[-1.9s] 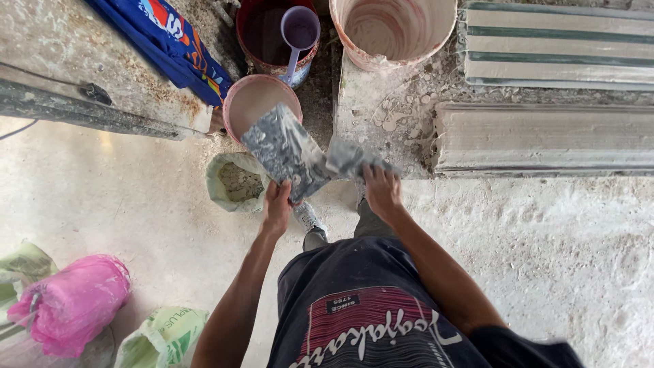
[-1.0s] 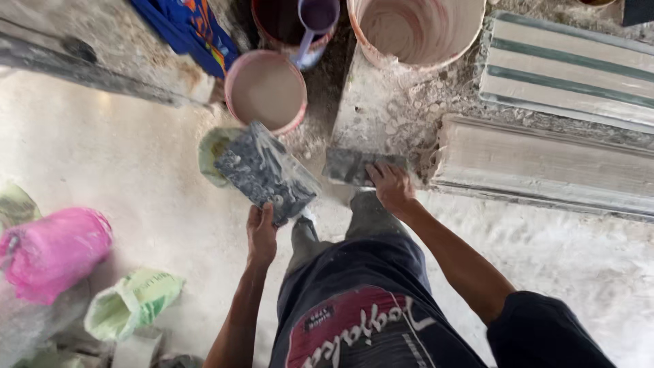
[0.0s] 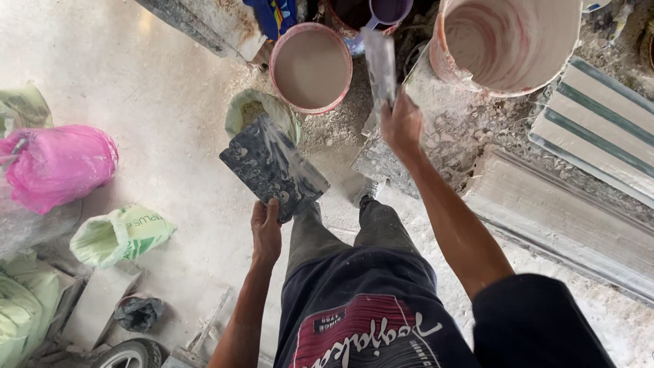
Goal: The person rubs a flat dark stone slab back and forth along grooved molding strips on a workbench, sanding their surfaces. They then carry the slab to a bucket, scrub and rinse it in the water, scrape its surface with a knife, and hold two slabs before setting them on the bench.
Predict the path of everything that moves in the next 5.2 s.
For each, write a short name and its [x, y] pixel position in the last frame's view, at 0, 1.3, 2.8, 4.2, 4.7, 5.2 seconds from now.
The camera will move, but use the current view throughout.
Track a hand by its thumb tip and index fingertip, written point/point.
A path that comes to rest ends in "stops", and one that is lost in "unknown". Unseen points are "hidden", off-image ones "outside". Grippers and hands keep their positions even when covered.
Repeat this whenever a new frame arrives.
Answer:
large dark rectangular scraper plate: [274, 167] [399, 151] [386, 181] [389, 160] [291, 195] [263, 176]
narrow dark plaster-stained scraper plate: [380, 72] [375, 154] [427, 144] [398, 132] [400, 142] [382, 133]
left hand: [272, 200]/[277, 198] [391, 169]/[388, 180] [371, 172]/[366, 169] [375, 173]/[372, 184] [260, 215]/[265, 221] [234, 210]/[242, 212]
right hand: [391, 101]/[399, 84] [399, 149]/[407, 142] [432, 167]/[434, 157] [412, 155]/[410, 137] [406, 140]/[415, 131] [397, 150]/[393, 139]

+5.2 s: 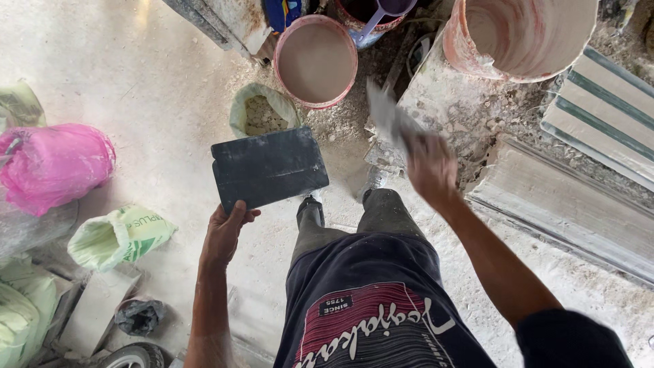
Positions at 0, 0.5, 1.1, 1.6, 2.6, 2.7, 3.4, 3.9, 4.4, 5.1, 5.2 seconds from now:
large dark rectangular scraper plate: [270, 168] [280, 155] [268, 168] [273, 166] [337, 143] [375, 147] [415, 153] [424, 151] [421, 152] [411, 159] [407, 163]
narrow dark plaster-stained scraper plate: [391, 121] [427, 83] [417, 63] [411, 145] [494, 133] [500, 130] [431, 144] [425, 128] [405, 154] [463, 118] [468, 128]
left hand: [240, 203]/[248, 205] [250, 185]/[256, 190] [243, 200]/[252, 204] [248, 196]/[258, 199] [305, 178]/[307, 174] [336, 170]/[341, 159] [392, 172]/[387, 166] [403, 172]/[400, 183] [403, 174]/[396, 180] [387, 176]/[383, 177] [380, 174]/[377, 174]
right hand: [407, 138]/[403, 127] [437, 114]/[440, 90] [419, 74]/[430, 57] [413, 157]/[398, 145] [490, 150]/[504, 145] [489, 160]/[496, 158] [427, 179]/[435, 162] [417, 161]/[420, 153] [423, 144]/[428, 146] [459, 141]/[467, 132] [466, 153]/[473, 139]

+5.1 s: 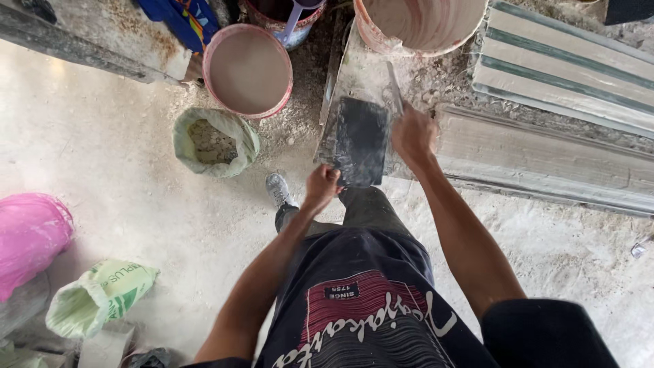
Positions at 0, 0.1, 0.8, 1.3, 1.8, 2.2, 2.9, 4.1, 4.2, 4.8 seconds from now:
large dark rectangular scraper plate: [360, 142] [356, 146] [361, 140] [365, 136] [356, 136] [322, 128] [248, 138] [186, 184] [191, 190] [202, 197]
narrow dark plaster-stained scraper plate: [395, 90] [402, 99] [363, 144] [343, 147] [370, 82] [343, 139] [369, 146] [335, 52] [332, 70] [306, 147]
left hand: [341, 164]/[338, 166] [333, 164]/[331, 165] [360, 163]/[350, 171] [373, 162]/[374, 174] [354, 161]/[352, 175] [327, 155]/[334, 163] [260, 176]/[267, 182] [213, 216]/[225, 214] [215, 218]/[227, 216] [226, 222]/[237, 223]
right hand: [397, 113]/[403, 103] [406, 124]/[410, 109] [376, 161]/[373, 151] [361, 139]/[361, 132] [377, 116]/[379, 113] [354, 163]/[356, 145] [366, 144]/[373, 129] [355, 69]/[349, 51] [341, 75]/[346, 55] [334, 131]/[317, 130]

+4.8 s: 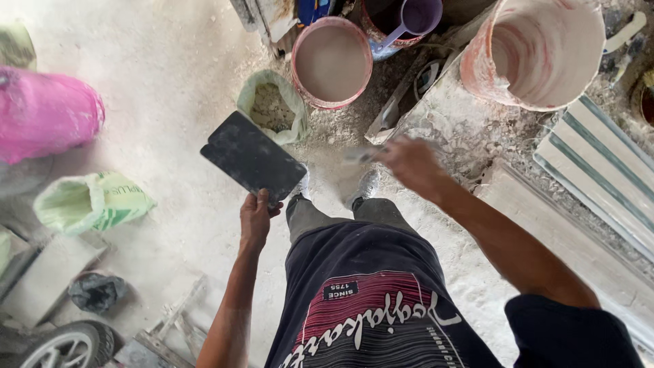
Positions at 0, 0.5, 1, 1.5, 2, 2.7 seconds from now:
large dark rectangular scraper plate: [252, 158] [317, 140] [400, 163] [560, 219] outside outside
narrow dark plaster-stained scraper plate: [365, 155] [418, 152] [440, 212] [533, 289] [596, 360] outside
left hand: [263, 190]/[271, 195] [302, 176]/[304, 179] [368, 190]/[356, 192] [522, 240]/[508, 236] [652, 235]/[638, 230] outside
right hand: [396, 151]/[381, 144] [435, 164]/[462, 149] [431, 231]/[434, 230] [518, 303]/[510, 301] [578, 364]/[571, 364] outside

